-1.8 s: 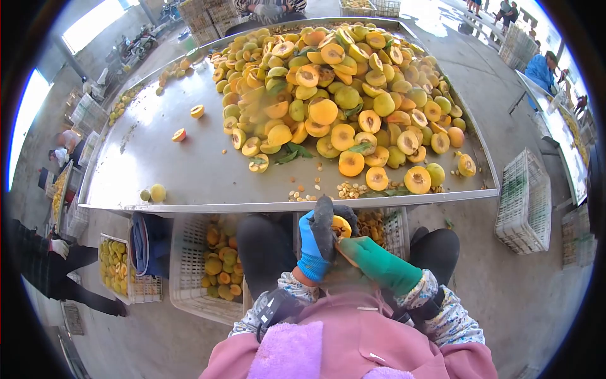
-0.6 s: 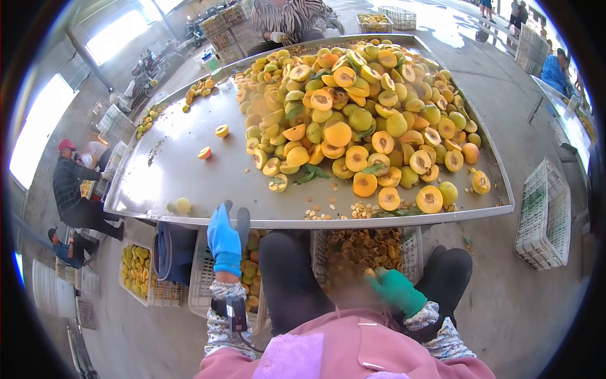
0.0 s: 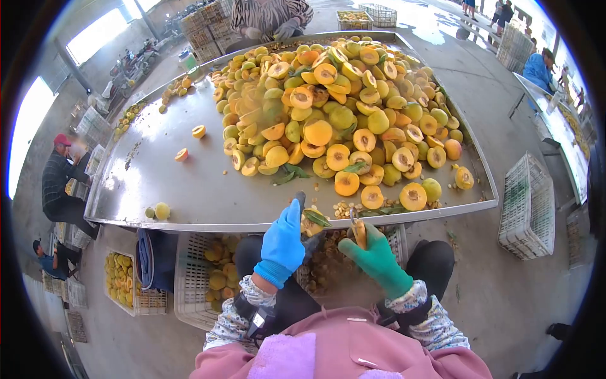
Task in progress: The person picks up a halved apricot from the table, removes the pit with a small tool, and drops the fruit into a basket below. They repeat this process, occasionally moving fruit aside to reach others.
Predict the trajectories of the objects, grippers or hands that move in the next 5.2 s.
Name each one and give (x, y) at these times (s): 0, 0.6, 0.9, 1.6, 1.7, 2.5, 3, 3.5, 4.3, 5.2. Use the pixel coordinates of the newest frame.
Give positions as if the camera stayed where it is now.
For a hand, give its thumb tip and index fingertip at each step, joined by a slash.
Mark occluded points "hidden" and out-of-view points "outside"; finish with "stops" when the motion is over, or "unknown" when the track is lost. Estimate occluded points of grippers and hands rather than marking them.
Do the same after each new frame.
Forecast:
small wooden-handled pitting tool: (358, 228) (373, 239) (359, 241) (336, 260) (335, 263) (361, 262) (366, 257) (355, 247) (371, 272) hidden
yellow apricot half with a leaf: (312, 223) (354, 254) (336, 253) (328, 254) (328, 256) hidden hidden hidden hidden hidden
orange apricot half: (347, 183) (347, 183) (347, 183) (347, 183) (347, 183) (347, 183) (342, 190) (348, 240) (334, 241) hidden
left hand: (317, 231)/(298, 194) (352, 255)/(344, 225) (347, 244)/(338, 228) (305, 228)/(338, 238) (307, 228)/(339, 239) (265, 210)/(251, 202) (349, 189)/(339, 179) (329, 216)/(352, 220) (317, 213)/(342, 224) (334, 181)/(337, 163)
right hand: (344, 244)/(351, 240) (359, 250)/(355, 243) (351, 253)/(362, 247) (334, 267)/(345, 267) (334, 269)/(340, 271) (361, 264)/(361, 273) (367, 260)/(365, 265) (356, 256)/(366, 256) (379, 258)/(365, 281) (365, 258)/(360, 274)

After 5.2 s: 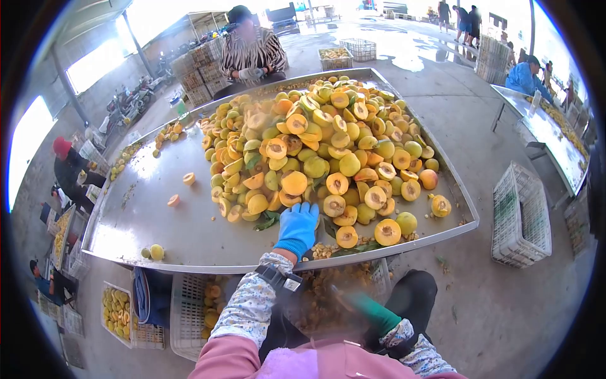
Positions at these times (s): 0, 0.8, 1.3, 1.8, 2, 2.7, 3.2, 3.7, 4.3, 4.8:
small wooden-handled pitting tool: hidden (336, 253) (302, 253) (287, 255) (282, 258) (276, 257) (278, 260) (264, 270) (329, 299) hidden
yellow-orange apricot half: hidden (308, 259) (280, 240) (265, 244) (254, 248) (248, 249) (263, 249) (263, 249) (267, 261) hidden
left hand: (310, 224)/(312, 207) (291, 263)/(305, 248) (281, 229)/(289, 222) (278, 238)/(272, 230) (252, 240)/(264, 234) (245, 240)/(258, 234) (250, 228)/(274, 237) (256, 228)/(277, 237) (255, 240)/(275, 242) (223, 257)/(214, 249)
right hand: (342, 293)/(339, 308) (323, 268)/(317, 264) (301, 263)/(310, 253) (287, 262)/(298, 258) (282, 266)/(292, 261) (277, 265)/(285, 257) (278, 268)/(283, 272) (261, 259)/(267, 279) (326, 302)/(337, 303) (348, 305)/(351, 303)

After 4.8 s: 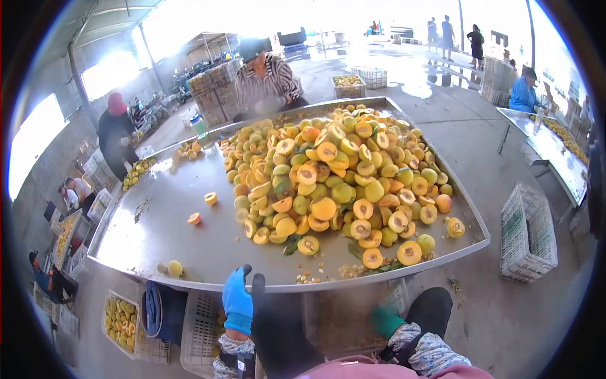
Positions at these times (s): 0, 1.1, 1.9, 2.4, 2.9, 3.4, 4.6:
small wooden-handled pitting tool: hidden hidden (350, 241) (339, 257) (330, 261) (320, 265) (351, 309)
greenish-yellow apricot half: (308, 245) (314, 251) (335, 251) (323, 251) (320, 250) (313, 254) (320, 281)
left hand: (256, 276)/(246, 268) (315, 247)/(315, 242) (330, 240)/(335, 234) (311, 236)/(324, 235) (305, 235)/(322, 237) (301, 234)/(319, 242) (298, 255)/(331, 265)
right hand: (369, 324)/(372, 322) (387, 324)/(392, 323) (343, 249)/(341, 244) (340, 264)/(344, 257) (331, 268)/(341, 267) (320, 274)/(323, 277) (357, 304)/(354, 319)

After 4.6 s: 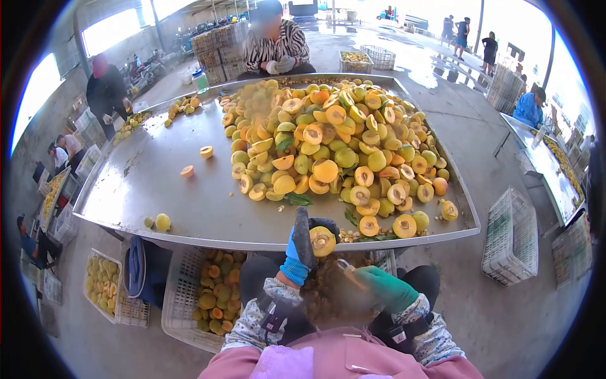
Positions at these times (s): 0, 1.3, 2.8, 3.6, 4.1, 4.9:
small wooden-handled pitting tool: (350, 273) (364, 281) (343, 265) (329, 273) (321, 266) (309, 230)
golden apricot half: (284, 185) hidden (328, 260) (327, 259) (320, 254) (303, 223)
left hand: (301, 210)/(333, 225) (289, 191)/(288, 173) (327, 249)/(327, 239) (312, 241)/(325, 245) (310, 230)/(322, 242) (299, 195)/(307, 210)
right hand: (357, 267)/(351, 284) (362, 287)/(366, 285) (344, 273)/(352, 273) (330, 280)/(336, 277) (322, 272)/(316, 282) (303, 219)/(311, 237)

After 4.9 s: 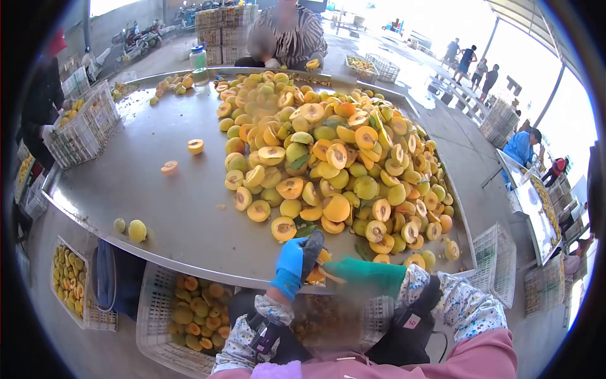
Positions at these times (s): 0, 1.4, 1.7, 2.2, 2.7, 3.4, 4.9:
small wooden-handled pitting tool: (330, 276) (317, 267) (321, 275) (315, 272) (327, 286) (363, 302) (370, 318)
golden apricot half: (319, 262) (317, 253) (318, 251) (314, 252) (328, 270) (333, 267) (293, 327)
left hand: (321, 232)/(324, 247) (299, 231)/(320, 239) (298, 229)/(320, 238) (296, 225)/(321, 235) (308, 241)/(334, 252) (334, 264)/(342, 247) (288, 307)/(293, 298)
right hand: (326, 265)/(331, 283) (314, 276)/(314, 280) (323, 269)/(321, 285) (316, 268)/(317, 289) (329, 291)/(328, 312) (374, 294)/(356, 314) (368, 325)/(373, 323)

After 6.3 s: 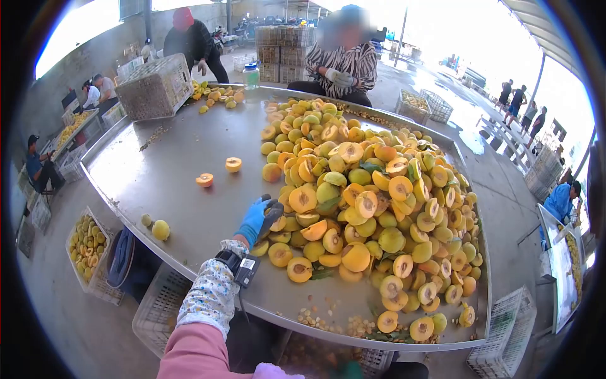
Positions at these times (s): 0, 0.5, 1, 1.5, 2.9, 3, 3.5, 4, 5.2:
small wooden-handled pitting tool: hidden hidden hidden (372, 366) (339, 375) (340, 375) (334, 374) outside outside
yellow-orange apricot half: hidden hidden hidden (349, 364) (331, 365) (331, 365) (332, 367) (335, 373) (279, 354)
round yellow-green apricot half: hidden (288, 208) (265, 239) stops
yellow apricot half with pit: (299, 270) (328, 313) (333, 319) stops
yellow apricot half with pit: (279, 254) (301, 308) stops
left hand: (280, 213)/(276, 203) (322, 279)/(320, 256) (325, 291)/(326, 279) (349, 354)/(357, 340) (331, 351)/(342, 350) (326, 352)/(341, 348) (327, 353)/(341, 352) (333, 359)/(344, 360) (276, 337)/(288, 333)
right hand: (325, 370)/(336, 351) (325, 369)/(326, 369) (340, 368)/(347, 363) (358, 373)/(362, 359) outside outside outside outside outside

